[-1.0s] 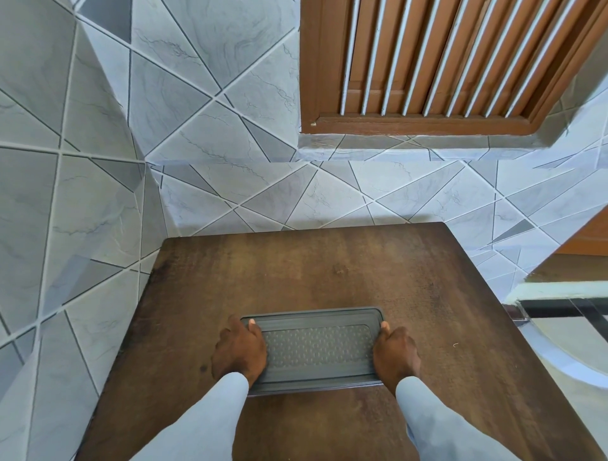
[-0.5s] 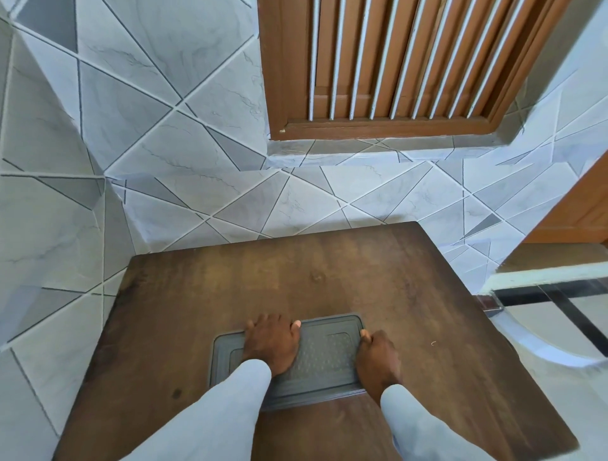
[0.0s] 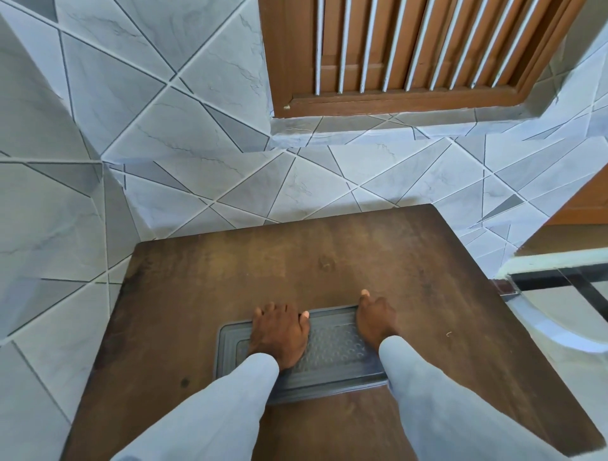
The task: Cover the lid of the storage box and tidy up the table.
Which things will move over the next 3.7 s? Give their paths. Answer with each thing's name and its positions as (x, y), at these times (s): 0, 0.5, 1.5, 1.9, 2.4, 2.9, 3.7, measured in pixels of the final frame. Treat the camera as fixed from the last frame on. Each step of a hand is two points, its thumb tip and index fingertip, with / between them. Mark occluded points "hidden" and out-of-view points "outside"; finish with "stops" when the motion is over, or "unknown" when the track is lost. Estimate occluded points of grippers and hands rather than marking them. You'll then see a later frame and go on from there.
storage box with grey lid: (300, 355) (308, 358) (296, 369) (296, 371) (298, 371) (297, 368) (287, 315)
left hand: (303, 312)/(291, 317) (260, 316)/(252, 319) (297, 367)/(277, 325) (296, 369)/(275, 327) (243, 369)/(204, 348) (206, 373)/(216, 389) (208, 321)/(211, 330)
right hand: (364, 290)/(372, 306) (367, 294)/(376, 315) (315, 354)/(327, 316) (313, 359)/(327, 316) (345, 356)/(367, 323) (388, 343)/(385, 369) (357, 293)/(365, 321)

